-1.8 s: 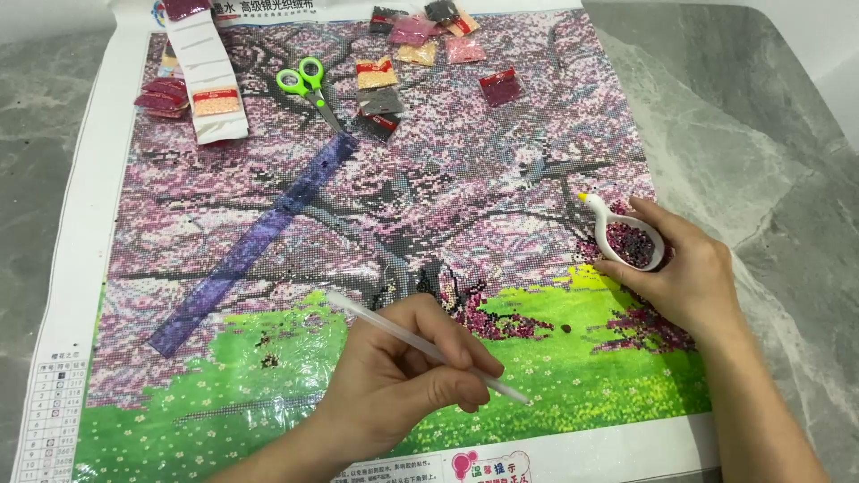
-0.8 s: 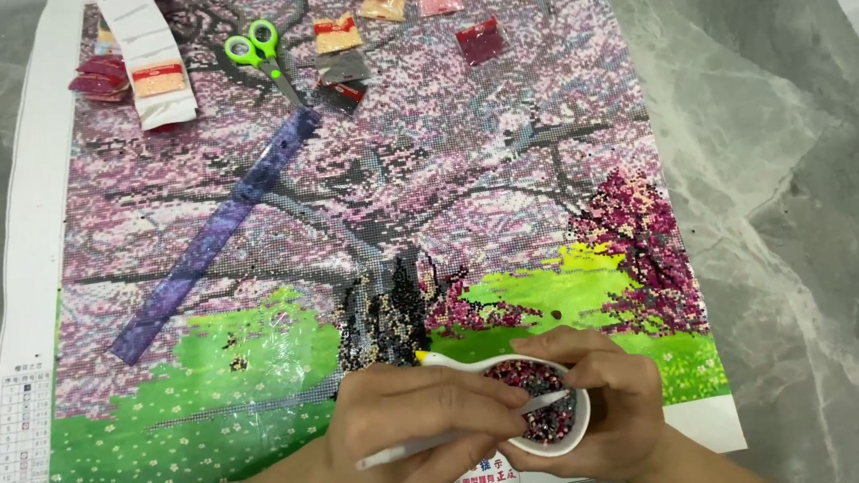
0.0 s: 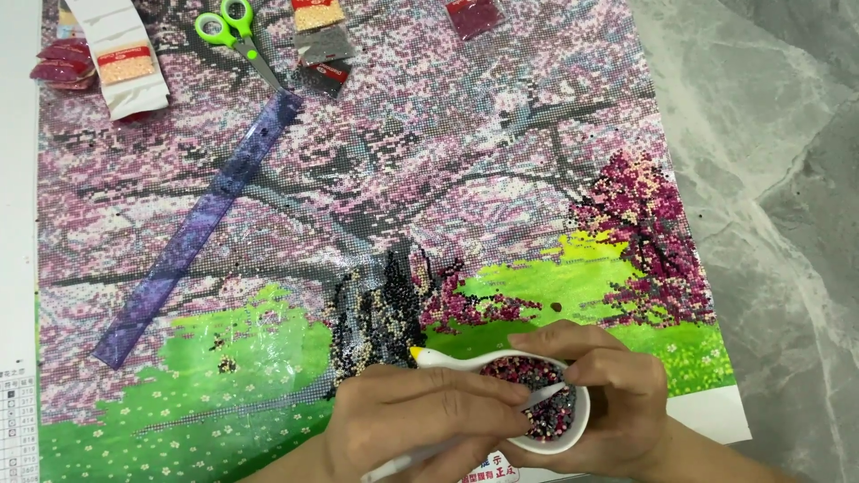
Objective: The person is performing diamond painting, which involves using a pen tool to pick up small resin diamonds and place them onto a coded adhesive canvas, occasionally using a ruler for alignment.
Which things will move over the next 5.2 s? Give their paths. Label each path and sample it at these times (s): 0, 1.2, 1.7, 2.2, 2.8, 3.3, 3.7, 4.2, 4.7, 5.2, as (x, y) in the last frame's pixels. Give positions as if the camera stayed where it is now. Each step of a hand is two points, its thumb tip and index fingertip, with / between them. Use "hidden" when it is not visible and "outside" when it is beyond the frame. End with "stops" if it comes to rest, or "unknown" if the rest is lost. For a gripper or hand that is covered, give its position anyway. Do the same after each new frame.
translucent white diamond painting pen: (464, 433) (471, 427) (467, 403) (443, 382) (475, 420) (464, 416) (457, 387) (474, 385) stops
white duck-shaped dish of resin diamonds: (526, 396) (522, 384) (524, 382) (535, 356) (526, 376) stops
left hand: (503, 436)/(523, 424) (505, 427)/(525, 415) (513, 413)/(520, 403) (496, 398)/(489, 383) (517, 417)/(522, 407) (506, 415)/(515, 402) (502, 412)/(506, 392) (513, 403)/(514, 394) stops
right hand: (500, 444)/(582, 378) (500, 440)/(569, 374) (498, 433)/(572, 369) (504, 407)/(586, 340) (504, 432)/(572, 367) (502, 427)/(570, 368) (502, 437)/(574, 373) (503, 440)/(570, 372) (501, 443)/(567, 371) (505, 438)/(565, 366)

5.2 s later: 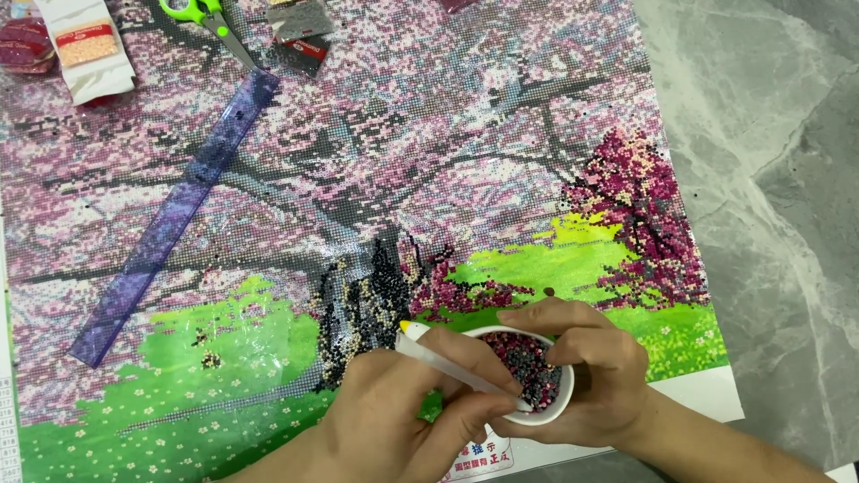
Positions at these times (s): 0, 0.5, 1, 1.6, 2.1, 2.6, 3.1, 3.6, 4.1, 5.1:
translucent white diamond painting pen: (463, 376) (464, 375) (464, 376) (466, 378) (468, 382) (467, 376) (466, 376) (466, 374) (466, 373) (437, 352)
white duck-shaped dish of resin diamonds: (514, 369) (513, 370) (513, 369) (512, 369) (509, 372) (509, 369) (509, 371) (510, 371) (510, 372) (519, 344)
left hand: (503, 396)/(505, 383) (506, 398)/(508, 384) (504, 397)/(506, 383) (507, 398)/(512, 386) (509, 402)/(512, 385) (506, 395)/(510, 380) (503, 395)/(506, 378) (504, 395)/(510, 380) (504, 395)/(512, 378) (483, 385)/(474, 367)
right hand: (497, 427)/(557, 354) (494, 430)/(556, 357) (491, 427)/(554, 356) (494, 426)/(554, 358) (485, 430)/(549, 358) (486, 428)/(550, 356) (486, 431)/(551, 358) (485, 428)/(549, 357) (485, 428)/(548, 355) (504, 399)/(562, 326)

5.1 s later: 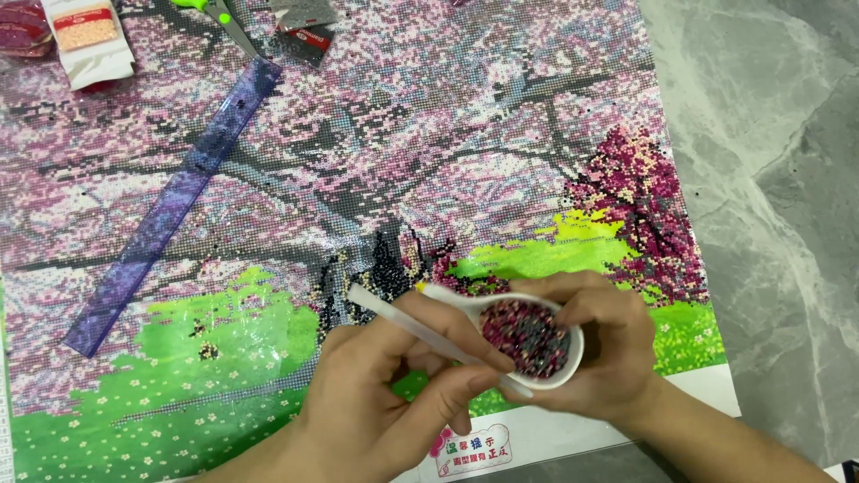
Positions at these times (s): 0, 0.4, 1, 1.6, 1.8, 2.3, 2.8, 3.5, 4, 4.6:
translucent white diamond painting pen: (440, 342) (396, 334) (426, 302) (392, 256) (389, 254) (360, 249) (352, 236) (357, 240) (358, 238) (370, 296)
white duck-shaped dish of resin diamonds: (521, 337) (552, 266) (555, 238) (544, 236) (543, 236) (542, 235) (540, 235) (539, 236) (537, 236) (521, 277)
left hand: (487, 375)/(478, 357) (452, 355)/(455, 333) (395, 299)/(436, 290) (415, 270)/(413, 254) (410, 262)/(410, 253) (396, 256)/(401, 244) (385, 245)/(390, 234) (390, 250)/(392, 231) (391, 249)/(394, 234) (423, 311)/(432, 286)
right hand: (504, 392)/(564, 320) (521, 303)/(602, 240) (527, 271)/(599, 218) (519, 269)/(583, 215) (516, 271)/(580, 215) (515, 271)/(577, 211) (513, 270)/(575, 212) (512, 273)/(575, 212) (513, 273)/(572, 211) (491, 319)/(562, 256)

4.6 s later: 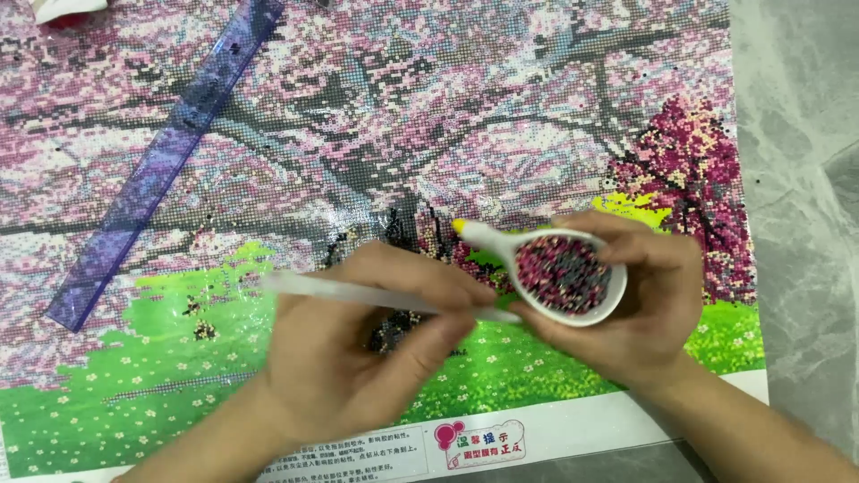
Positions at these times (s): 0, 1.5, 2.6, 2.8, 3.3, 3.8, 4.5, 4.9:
translucent white diamond painting pen: (392, 298) (486, 349) (475, 334) (469, 326) (464, 324) (480, 373) (470, 361) (422, 323)
white duck-shaped dish of resin diamonds: (558, 272) (531, 333) (530, 332) (531, 333) (531, 331) (529, 331) (529, 330) (534, 323)
left hand: (454, 319)/(466, 290) (525, 371)/(527, 342) (524, 363)/(520, 344) (525, 360)/(501, 337) (518, 361)/(493, 336) (535, 380)/(523, 366) (525, 375)/(516, 355) (499, 347)/(481, 337)
right hand: (520, 316)/(612, 253) (507, 392)/(570, 329) (505, 384)/(570, 328) (502, 384)/(568, 325) (505, 383)/(568, 320) (512, 391)/(565, 324) (506, 391)/(565, 320) (510, 372)/(578, 313)

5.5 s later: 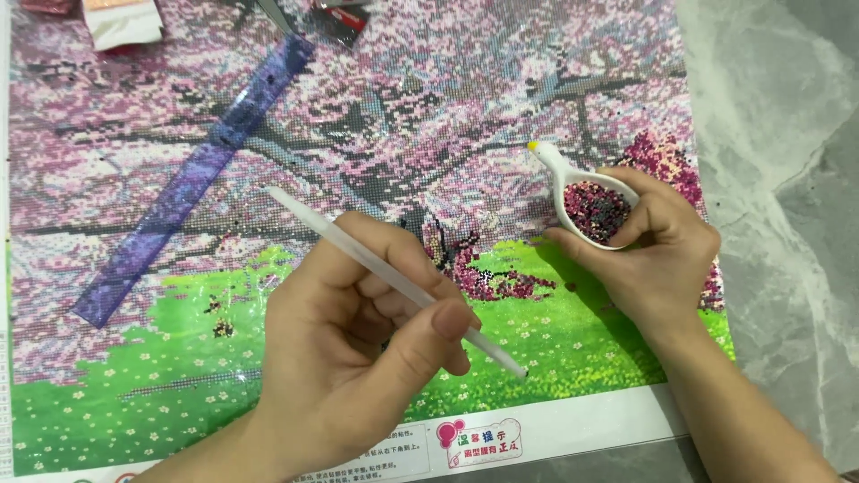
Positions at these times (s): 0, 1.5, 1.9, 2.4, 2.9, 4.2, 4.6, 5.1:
translucent white diamond painting pen: (396, 280) (318, 377) (281, 411) (300, 367) (281, 379) (291, 374) (288, 360) (300, 352)
white duck-shaped dish of resin diamonds: (593, 207) (616, 265) (598, 239) stops
left hand: (458, 314)/(429, 289) (412, 421)/(373, 369) (396, 426)/(354, 402) (408, 376)/(371, 354) (401, 386)/(356, 360) (410, 385)/(353, 359) (393, 376)/(363, 338) (404, 377)/(375, 338)
right hand: (558, 224)/(621, 251) (563, 279)/(616, 235) (474, 394)/(494, 351) (489, 343)/(492, 322) (491, 360)/(490, 341) (486, 353)/(486, 332) (483, 368)/(488, 339) (481, 373)/(492, 351)

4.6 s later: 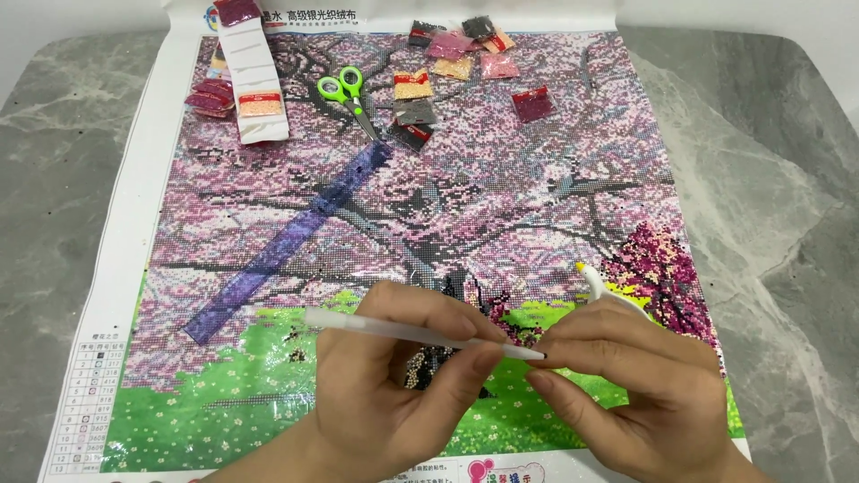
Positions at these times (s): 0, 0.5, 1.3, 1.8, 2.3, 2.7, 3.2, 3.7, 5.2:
translucent white diamond painting pen: (424, 335) (431, 332) (422, 319) (418, 279) (419, 285) (433, 302) (434, 306) (401, 258) (411, 261)
left hand: (486, 350)/(469, 326) (493, 351)/(475, 327) (483, 331)/(467, 309) (451, 284)/(442, 278) (451, 289)/(439, 281) (458, 302)/(454, 291) (459, 303)/(453, 292) (433, 267)/(422, 262) (438, 272)/(429, 261)
right hand: (530, 374)/(534, 351) (529, 377)/(537, 361) (569, 329)/(574, 317) (531, 333)/(535, 313) (493, 354)/(500, 329) (491, 354)/(497, 326) (490, 354)/(498, 325) (472, 353)/(475, 301) (471, 340)/(472, 305)

